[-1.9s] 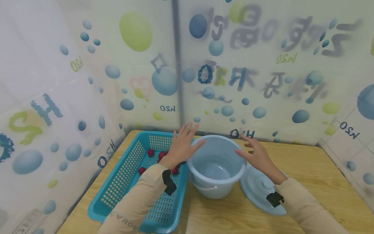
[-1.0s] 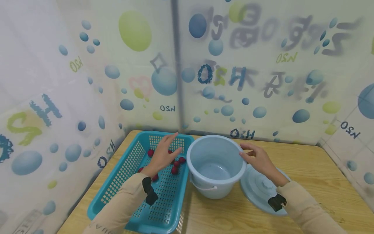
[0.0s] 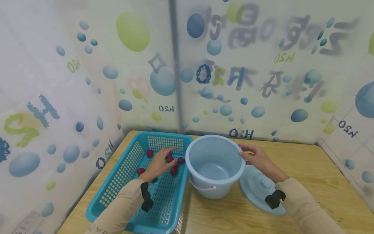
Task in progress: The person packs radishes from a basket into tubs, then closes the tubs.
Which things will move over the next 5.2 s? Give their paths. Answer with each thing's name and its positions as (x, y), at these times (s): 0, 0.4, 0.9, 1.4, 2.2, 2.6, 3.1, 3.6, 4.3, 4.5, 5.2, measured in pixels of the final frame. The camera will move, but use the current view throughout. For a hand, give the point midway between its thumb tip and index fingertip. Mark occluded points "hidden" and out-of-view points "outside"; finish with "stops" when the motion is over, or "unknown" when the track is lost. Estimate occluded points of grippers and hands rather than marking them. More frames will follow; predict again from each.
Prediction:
small red radish: (174, 171) (174, 171) (174, 171) (174, 169) (174, 169) (173, 166) (172, 159) (172, 155) (176, 149) (179, 147) (191, 140)
left hand: (173, 154) (173, 161) (172, 167) (172, 169) (172, 170) (171, 166) (169, 159) (170, 155) (175, 149) (177, 146) (189, 141)

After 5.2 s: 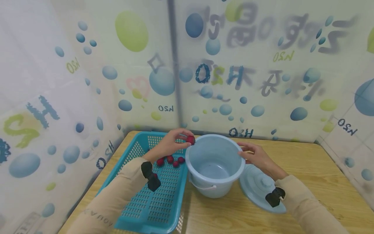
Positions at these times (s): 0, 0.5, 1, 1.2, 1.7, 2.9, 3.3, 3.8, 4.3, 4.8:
small red radish: (191, 140) (201, 142) (206, 145) (206, 147) (217, 168) stops
left hand: (189, 140) (200, 142) (205, 146) (206, 148) (209, 150) (184, 138) (172, 145) (160, 158) (154, 168) (154, 174)

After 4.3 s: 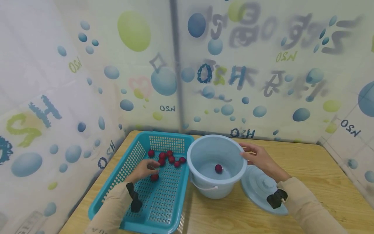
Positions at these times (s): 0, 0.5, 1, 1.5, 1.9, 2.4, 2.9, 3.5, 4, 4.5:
small red radish: (154, 177) (155, 177) (155, 176) (156, 174) (158, 167) (162, 161) (168, 153) (177, 149) (185, 140) (198, 139)
left hand: (155, 169) (155, 174) (156, 177) (156, 175) (158, 167) (162, 160) (168, 153) (178, 150) (186, 140) (199, 140)

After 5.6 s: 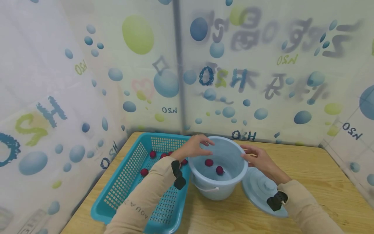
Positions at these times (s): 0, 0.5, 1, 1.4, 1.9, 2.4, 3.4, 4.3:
small red radish: (209, 162) (207, 173) stops
left hand: (210, 149) (205, 146) (186, 143) (175, 149) (166, 153) (162, 160) stops

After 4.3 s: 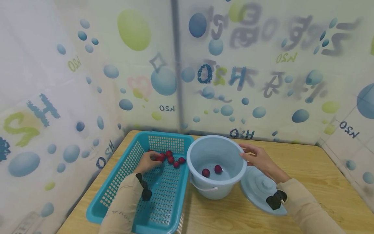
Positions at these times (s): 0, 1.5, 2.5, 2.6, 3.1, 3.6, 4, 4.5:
small red radish: (160, 159) (178, 148) (198, 145) (200, 145) (206, 146) (208, 154) (211, 165) (211, 165)
left hand: (157, 159) (177, 148) (197, 146) (198, 146) (206, 148) (208, 148) (208, 146) (193, 142)

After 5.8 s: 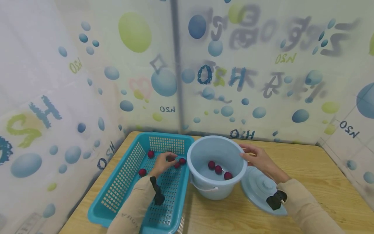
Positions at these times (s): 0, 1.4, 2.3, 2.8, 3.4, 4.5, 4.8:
small red radish: (177, 165) (176, 166) (176, 167) (172, 159) (172, 153) (186, 144) (191, 140)
left hand: (174, 159) (175, 165) (174, 166) (170, 159) (170, 153) (185, 144) (189, 140)

